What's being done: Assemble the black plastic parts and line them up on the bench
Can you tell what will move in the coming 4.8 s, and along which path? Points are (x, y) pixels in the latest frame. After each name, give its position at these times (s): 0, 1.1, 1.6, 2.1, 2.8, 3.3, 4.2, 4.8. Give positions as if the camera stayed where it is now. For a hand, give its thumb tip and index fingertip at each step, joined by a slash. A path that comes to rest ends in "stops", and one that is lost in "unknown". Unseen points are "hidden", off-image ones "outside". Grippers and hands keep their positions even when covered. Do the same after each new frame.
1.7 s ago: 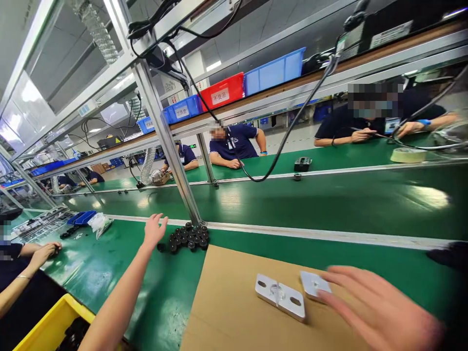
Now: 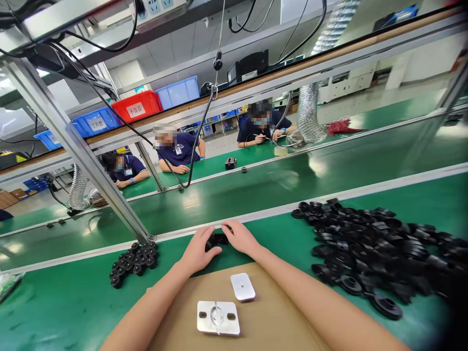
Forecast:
black plastic flanged cap: (216, 240) (247, 233) (245, 233) (245, 231) (235, 228) (219, 231) (211, 243) (210, 244)
black plastic wheel: hidden hidden hidden hidden hidden (167, 266) (200, 253) (200, 252)
left hand: (219, 251)/(219, 232) (159, 250)/(151, 235) (136, 251)/(136, 240) (147, 264)/(145, 243) (165, 272)/(169, 258) (169, 271)/(171, 263) (211, 254)/(208, 244) (211, 254)/(210, 244)
right hand: (223, 227)/(219, 226) (254, 242)/(244, 229) (249, 241)/(238, 234) (249, 239)/(239, 232) (232, 237)/(233, 232) (217, 223)/(216, 233) (211, 245)/(210, 240) (211, 248)/(208, 241)

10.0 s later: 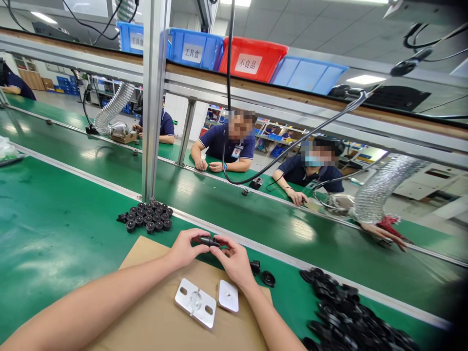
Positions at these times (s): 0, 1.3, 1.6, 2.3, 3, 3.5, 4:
right hand: (212, 247)/(213, 239) (219, 259)/(210, 245) (223, 257)/(209, 246) (214, 251)/(210, 241) (212, 242)/(210, 243) (216, 249)/(212, 239) (214, 248)/(213, 243)

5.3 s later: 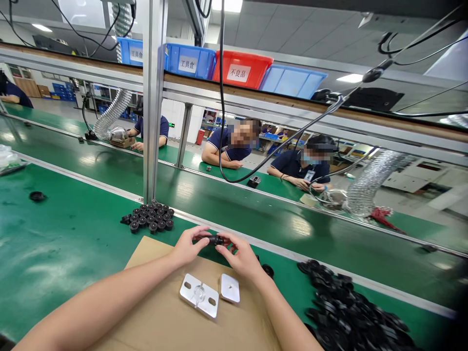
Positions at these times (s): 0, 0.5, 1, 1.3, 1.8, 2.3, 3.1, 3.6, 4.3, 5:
black plastic flanged cap: hidden hidden (255, 256) (243, 236) (219, 238) (219, 238) (213, 240) stops
black plastic wheel: (212, 240) (225, 235) stops
black plastic wheel: hidden hidden (169, 224) (186, 234) (198, 241) (204, 240) stops
left hand: (209, 243)/(211, 228) (183, 233)/(193, 228) (165, 225)/(171, 222) (184, 245)/(187, 236) (203, 250)/(203, 239) (210, 249)/(208, 238) stops
right hand: (218, 246)/(215, 237) (232, 237)/(232, 233) (250, 262)/(252, 255) (240, 235)/(238, 232) (219, 237)/(217, 232) (217, 242)/(217, 232) (214, 246)/(211, 238) (215, 246)/(211, 238) (215, 250)/(213, 237) (221, 243)/(216, 240)

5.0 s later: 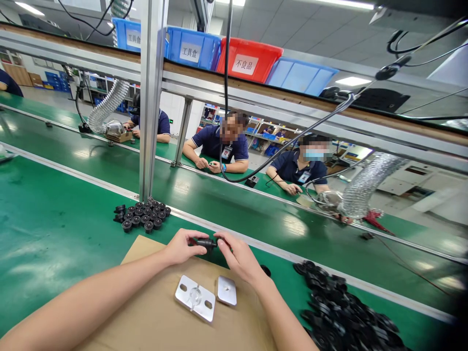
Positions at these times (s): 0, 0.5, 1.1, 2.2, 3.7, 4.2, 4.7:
black plastic flanged cap: (212, 243) (215, 242) (209, 245) (206, 244) (228, 247) stops
black plastic wheel: (201, 242) (205, 240) (203, 243) (201, 241) (228, 243) stops
black plastic flanged cap: hidden hidden hidden (95, 213) (95, 213) (120, 210) (108, 220)
left hand: (207, 252)/(209, 238) (208, 247)/(209, 229) (202, 238)/(207, 235) (198, 227)/(200, 232) (173, 221)/(180, 213) (116, 229)/(122, 202) (116, 225)/(119, 220)
right hand: (219, 244)/(213, 240) (214, 249)/(211, 241) (216, 247)/(208, 242) (216, 246)/(209, 242) (254, 280)/(258, 269) unknown

